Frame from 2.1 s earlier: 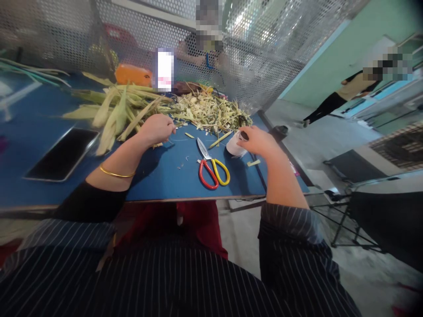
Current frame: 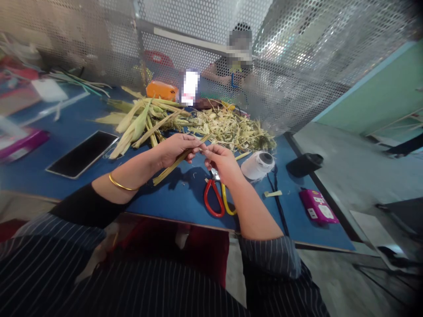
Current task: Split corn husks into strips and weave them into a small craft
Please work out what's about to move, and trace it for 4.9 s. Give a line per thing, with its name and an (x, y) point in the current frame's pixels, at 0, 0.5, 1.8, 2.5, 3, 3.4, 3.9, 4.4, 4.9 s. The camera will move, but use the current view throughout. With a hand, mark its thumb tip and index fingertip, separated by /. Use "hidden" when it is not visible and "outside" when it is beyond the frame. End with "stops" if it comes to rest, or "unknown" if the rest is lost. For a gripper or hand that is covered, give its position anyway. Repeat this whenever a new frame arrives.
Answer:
bundle of corn husk strips: (180, 160) (179, 159) (190, 156) (181, 154) (179, 148) (180, 149) (180, 150) (181, 145) (187, 148)
left hand: (203, 144)/(205, 149) (203, 146)/(205, 151) (203, 158)/(203, 165) (198, 158)/(197, 162) (197, 139)/(198, 145) (198, 140)/(199, 147) (194, 153)/(195, 157) (197, 139)/(198, 145) (203, 147)/(202, 154)
right hand: (202, 150)/(204, 154) (211, 143)/(213, 149) (228, 137)/(227, 145) (212, 149)/(210, 155) (201, 154)/(200, 159) (198, 158)/(200, 166) (211, 148)/(212, 159) (206, 149)/(205, 158) (217, 143)/(218, 150)

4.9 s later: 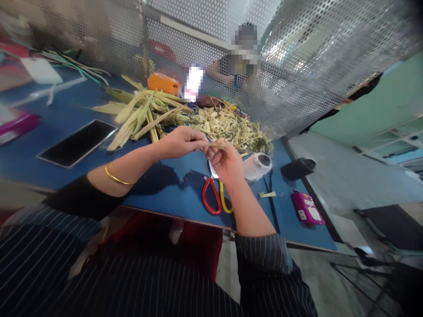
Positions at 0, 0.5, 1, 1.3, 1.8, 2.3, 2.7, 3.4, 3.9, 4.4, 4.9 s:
bundle of corn husk strips: (188, 144) (179, 148) (182, 142) (171, 150) (186, 147) (177, 159) (177, 163) (180, 166) (187, 168) (178, 177) (175, 178)
left hand: (205, 144)/(204, 151) (197, 158)/(196, 166) (200, 140)/(197, 148) (196, 151)/(195, 158) (204, 146)/(203, 153) (199, 147)/(199, 153) (203, 149)/(202, 151) (199, 144)/(201, 144) (200, 146)/(205, 147) (199, 154)/(201, 148) (198, 154)/(196, 156)
right hand: (219, 141)/(220, 148) (209, 148)/(212, 157) (212, 144)/(209, 149) (203, 150)/(201, 158) (211, 145)/(213, 147) (207, 145)/(204, 153) (211, 143)/(205, 152) (199, 151)/(197, 151) (199, 152)/(197, 157) (207, 150)/(207, 151) (202, 155)/(198, 152)

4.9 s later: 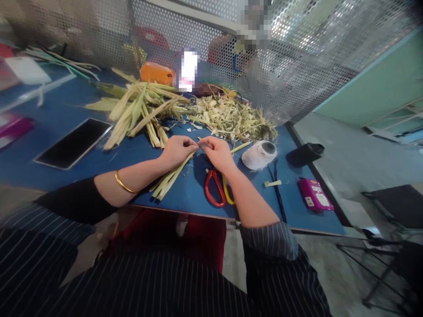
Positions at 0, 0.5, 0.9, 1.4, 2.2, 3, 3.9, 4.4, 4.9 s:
bundle of corn husk strips: (176, 173) (175, 175) stops
left hand: (198, 147)/(197, 149) (196, 151)/(197, 153) (197, 150)/(196, 153) (198, 150)/(196, 154) (195, 156)/(199, 157) (199, 154)/(196, 158) (199, 153)/(199, 156) (199, 151)/(199, 152) (198, 152)/(197, 150)
right hand: (202, 147)/(198, 145) (197, 152)/(196, 154) (196, 154)/(196, 153) (204, 151)/(202, 155) (200, 141)/(203, 147) (198, 147)/(201, 151) (204, 145)/(202, 144) (201, 151)/(202, 154) (203, 149)/(199, 140)

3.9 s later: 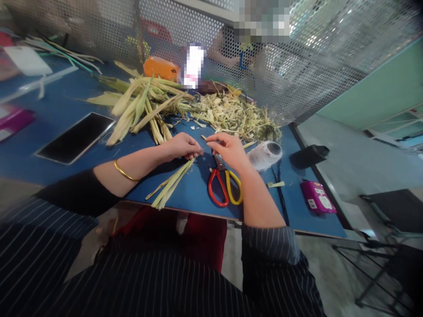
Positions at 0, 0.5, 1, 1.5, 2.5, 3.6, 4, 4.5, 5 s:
bundle of corn husk strips: (176, 179) (176, 177) (176, 176) (176, 175) (173, 170) (175, 171) (174, 168) stops
left hand: (203, 151)/(203, 155) (203, 149)/(203, 151) (202, 151)/(201, 149) (195, 148)/(198, 150) (200, 142)/(197, 143) (203, 142)/(200, 143) (199, 140)/(196, 141) (189, 137)/(188, 139) (196, 134)/(193, 136)
right hand: (208, 144)/(206, 142) (205, 149)/(206, 152) (207, 147)/(203, 139) (203, 151)/(198, 146) (202, 148)/(198, 143) (202, 145)/(203, 147) (203, 148)/(203, 150) (199, 152)/(199, 155) (200, 148)/(201, 150)

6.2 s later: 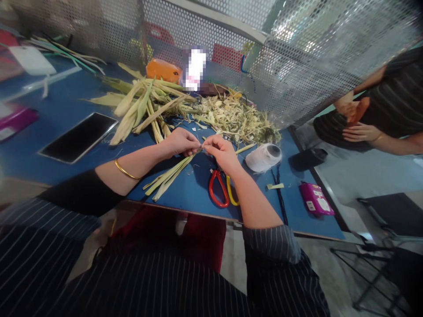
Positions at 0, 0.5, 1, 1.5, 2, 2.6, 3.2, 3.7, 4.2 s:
left hand: (202, 147)/(199, 150) (202, 150)/(199, 155) (202, 151)/(202, 156) (202, 151)/(203, 157) (202, 154)/(200, 160) (203, 150)/(203, 158) (202, 152)/(203, 157) (204, 147)/(203, 150) (203, 148)/(203, 152)
right hand: (205, 146)/(204, 148) (204, 146)/(205, 149) (207, 145)/(206, 147) (207, 145)/(206, 147) (206, 146)/(205, 147) (212, 138)/(209, 138) (205, 144)/(206, 148) (209, 141)/(210, 146) (210, 141)/(210, 146)

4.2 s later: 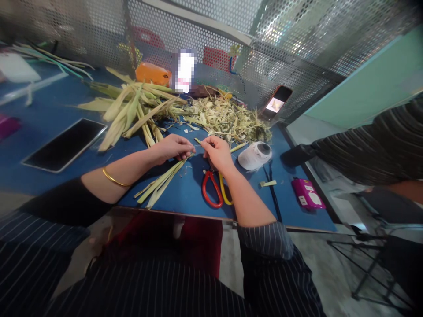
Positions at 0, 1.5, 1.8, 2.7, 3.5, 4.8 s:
right hand: (201, 142)/(202, 147) (201, 143)/(203, 148) (200, 143)/(201, 148) (203, 143)/(200, 139) (188, 154)/(187, 147) (192, 151)/(191, 149)

